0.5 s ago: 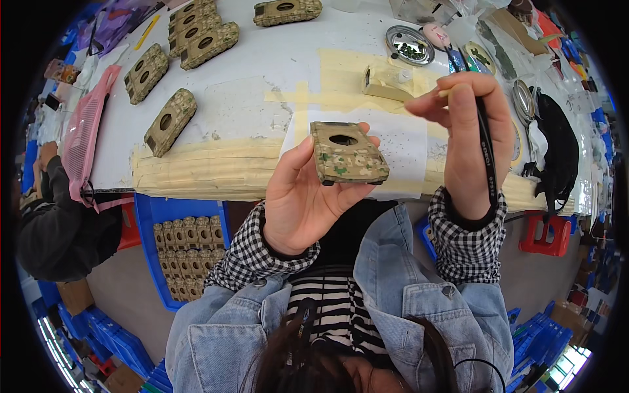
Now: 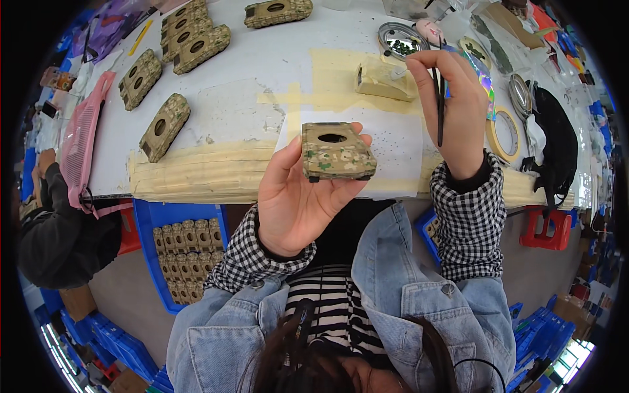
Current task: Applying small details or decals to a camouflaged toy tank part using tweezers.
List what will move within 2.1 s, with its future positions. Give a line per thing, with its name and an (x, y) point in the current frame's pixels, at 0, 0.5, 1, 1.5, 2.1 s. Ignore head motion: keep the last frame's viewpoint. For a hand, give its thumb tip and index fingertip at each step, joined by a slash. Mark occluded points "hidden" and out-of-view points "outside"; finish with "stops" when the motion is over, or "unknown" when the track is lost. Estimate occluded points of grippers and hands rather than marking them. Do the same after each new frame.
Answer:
black tweezers: (440, 101) (455, 148) (442, 126) (441, 126) hidden
small wooden glue applicator stick: (402, 57) (404, 74) stops
right hand: (415, 64)/(423, 59) (427, 145)/(423, 126) (418, 126)/(415, 131) (415, 127)/(413, 132) unknown

